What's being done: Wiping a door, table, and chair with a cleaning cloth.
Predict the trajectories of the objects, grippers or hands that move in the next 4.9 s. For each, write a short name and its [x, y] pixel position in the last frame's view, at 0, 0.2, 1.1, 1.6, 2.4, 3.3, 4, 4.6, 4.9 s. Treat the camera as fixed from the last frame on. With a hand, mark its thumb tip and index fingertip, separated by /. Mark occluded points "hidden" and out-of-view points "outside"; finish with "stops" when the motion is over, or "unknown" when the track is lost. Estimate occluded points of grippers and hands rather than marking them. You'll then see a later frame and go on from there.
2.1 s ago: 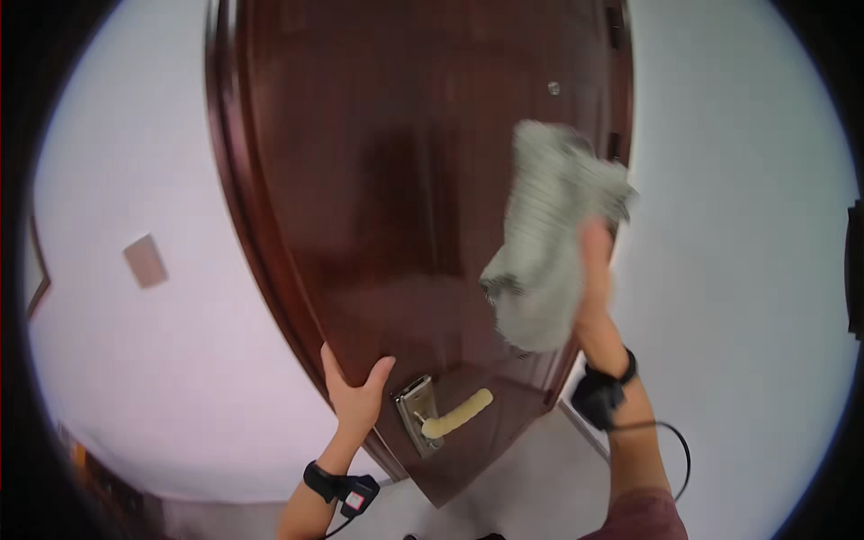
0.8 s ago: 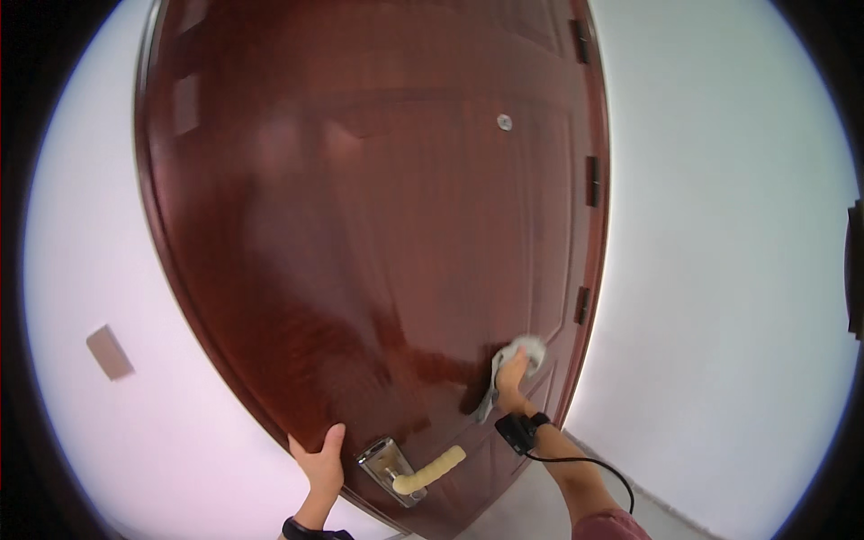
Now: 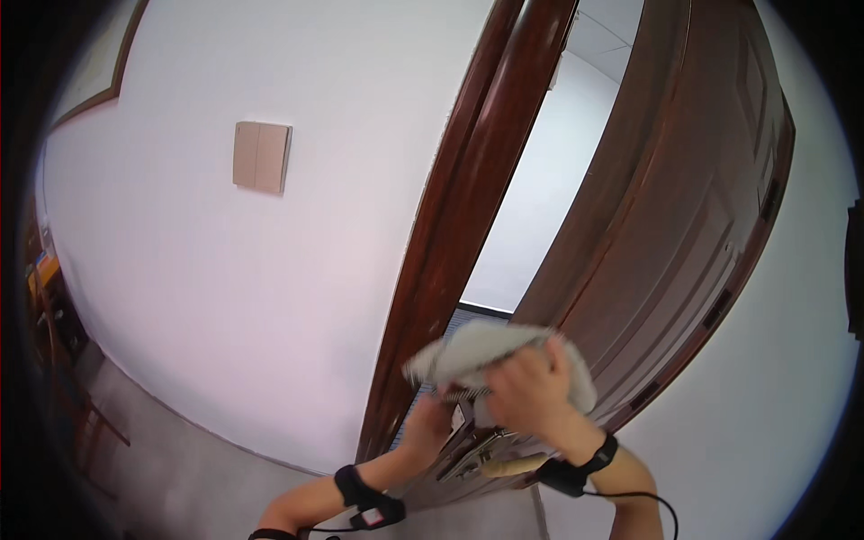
gray-green cleaning cloth: [497, 362] [437, 414] [477, 527] outside [492, 539] [513, 534] [496, 538] outside outside
left hand: [455, 393]/[474, 367] [397, 419]/[434, 410] outside outside outside outside outside outside outside
right hand: [495, 385]/[486, 369] [440, 451]/[431, 424] [475, 538]/[467, 533] outside/[475, 538] outside/[493, 530] outside/[507, 538] outside outside outside

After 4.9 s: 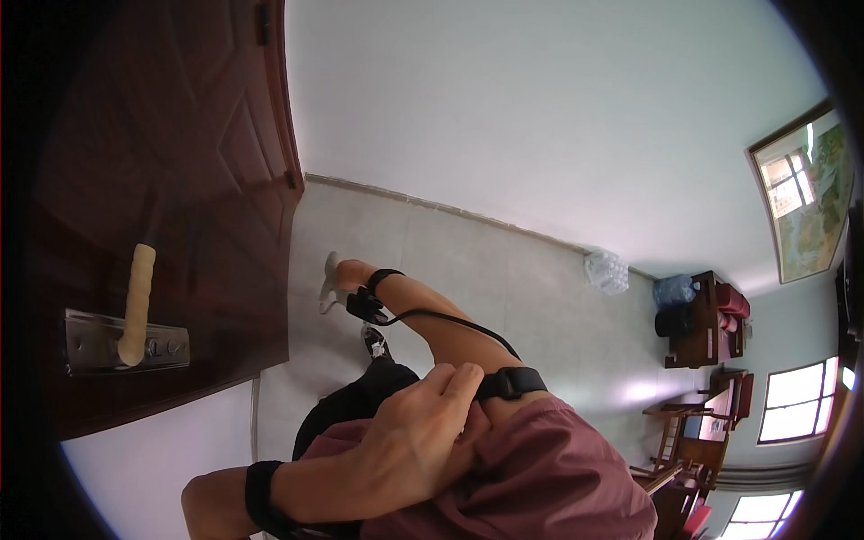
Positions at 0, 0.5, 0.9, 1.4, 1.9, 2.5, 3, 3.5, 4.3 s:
gray-green cleaning cloth: [331, 279] [340, 296] [308, 270] [121, 322] [209, 1] hidden hidden hidden outside
dark red wooden door: [162, 202] [162, 202] [162, 202] [71, 164] hidden hidden hidden hidden [103, 60]
left hand: [482, 417]/[487, 383] [486, 392]/[475, 376] [308, 370]/[308, 360] unknown
right hand: [350, 289]/[349, 287] [352, 302]/[353, 301] [309, 272]/[311, 263] [154, 363]/[123, 356] outside unknown

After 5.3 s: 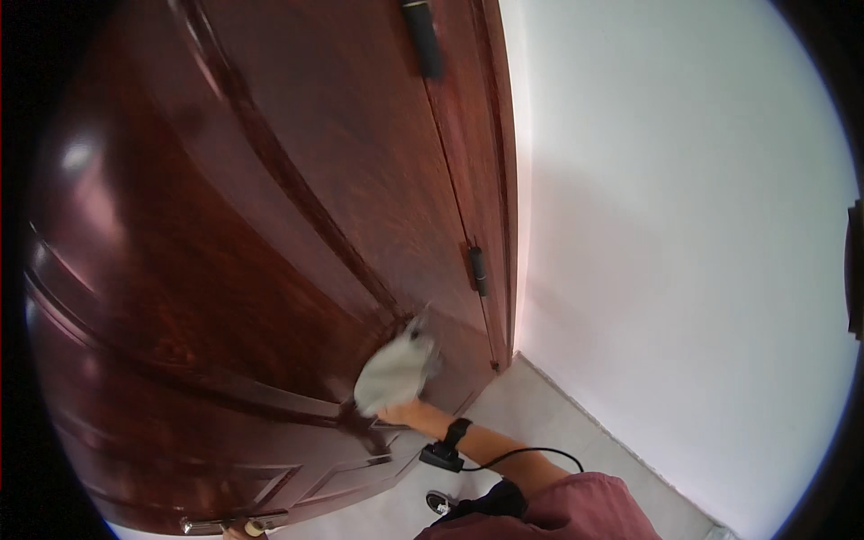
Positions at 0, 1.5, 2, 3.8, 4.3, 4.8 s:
gray-green cleaning cloth: [397, 371] hidden hidden [117, 495] [222, 499] [129, 507]
dark red wooden door: [257, 310] [219, 349] [162, 369] [176, 383] [185, 404] [189, 390]
left hand: [270, 522]/[243, 515] [288, 532]/[272, 529] outside/[264, 539] [129, 499]/[112, 487] [228, 499]/[215, 483] [121, 505]/[122, 494]

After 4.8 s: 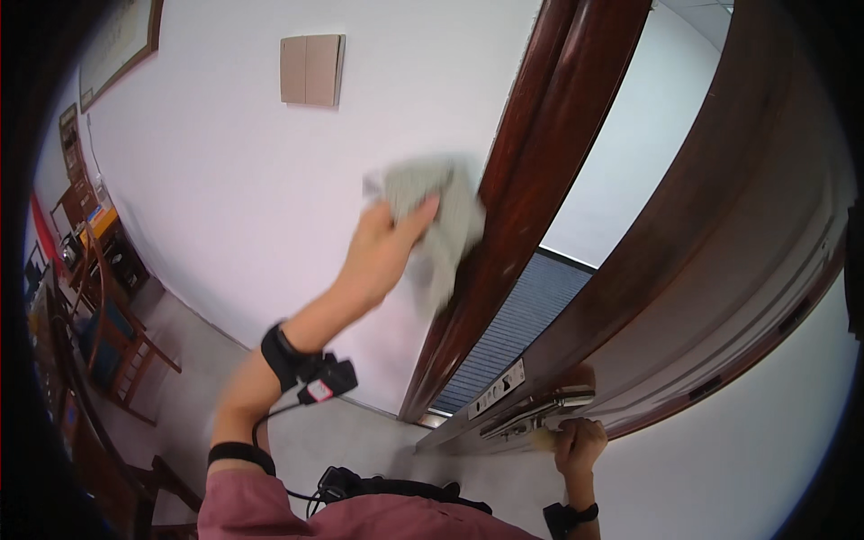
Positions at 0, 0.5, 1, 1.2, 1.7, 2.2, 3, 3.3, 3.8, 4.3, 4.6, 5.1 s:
gray-green cleaning cloth: [432, 223] [548, 199] [542, 129] [548, 138] [365, 452] [293, 471] outside [264, 534] [216, 519] [234, 469] [243, 424] [267, 364]
dark red wooden door: [689, 310] [720, 283] [723, 286] [720, 288] [668, 302] [659, 313] stops
left hand: [433, 203]/[442, 204] [549, 242]/[565, 207] [552, 158]/[565, 130] [556, 189]/[559, 170] [353, 422]/[358, 423] [292, 470]/[294, 472] outside outside/[262, 530] [217, 528]/[222, 505] [220, 469]/[226, 454] [237, 426]/[246, 409] [232, 335]/[245, 343]
right hand: [570, 427]/[566, 430] [566, 428]/[563, 435] [562, 431]/[561, 435] [565, 429]/[564, 431] [573, 421]/[569, 420] [577, 412]/[578, 413] unknown

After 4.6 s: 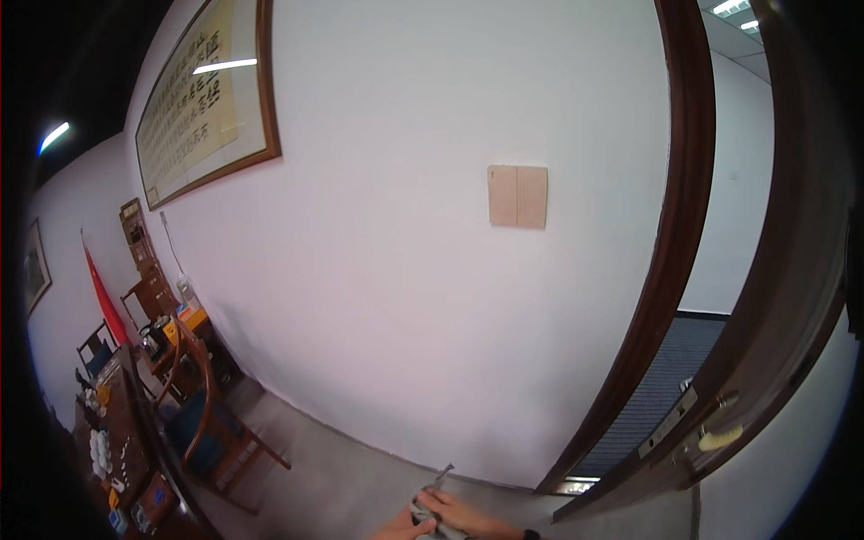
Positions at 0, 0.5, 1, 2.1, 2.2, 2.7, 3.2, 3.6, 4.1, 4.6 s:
gray-green cleaning cloth: [435, 513] [462, 455] [455, 447] [505, 355] [544, 273] [515, 182] [527, 239] [523, 328] [632, 392] [652, 378]
left hand: [434, 515]/[430, 500] [409, 435]/[421, 441] [445, 443]/[454, 443] [401, 415]/[404, 419] [391, 415]/[398, 420] [379, 391]/[381, 392] [401, 288]/[394, 259] [409, 286]/[398, 255] [413, 282]/[399, 251] [426, 283]/[424, 254]
right hand: [423, 495]/[423, 498] [457, 460]/[451, 450] [457, 444]/[451, 434] [537, 353]/[533, 335] [563, 266]/[574, 245] [517, 195]/[507, 179] [529, 266]/[526, 242] [537, 321]/[532, 308] [669, 381]/[658, 367] [621, 368]/[624, 369]

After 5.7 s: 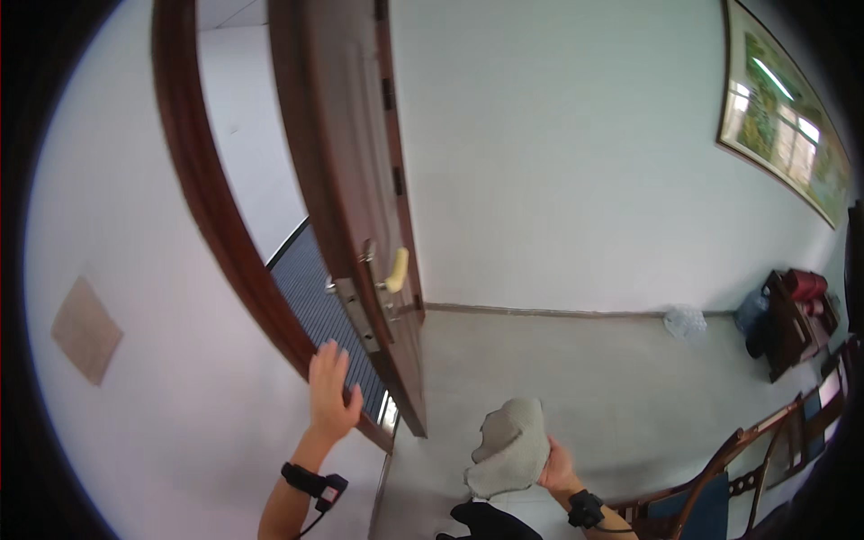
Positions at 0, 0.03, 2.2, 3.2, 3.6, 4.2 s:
gray-green cleaning cloth: [510, 448] [516, 450] outside hidden hidden hidden
left hand: [355, 388]/[345, 355] [359, 372]/[347, 337] [424, 322]/[390, 294] outside outside outside
right hand: [553, 424]/[518, 426] [553, 431]/[521, 433] outside unknown

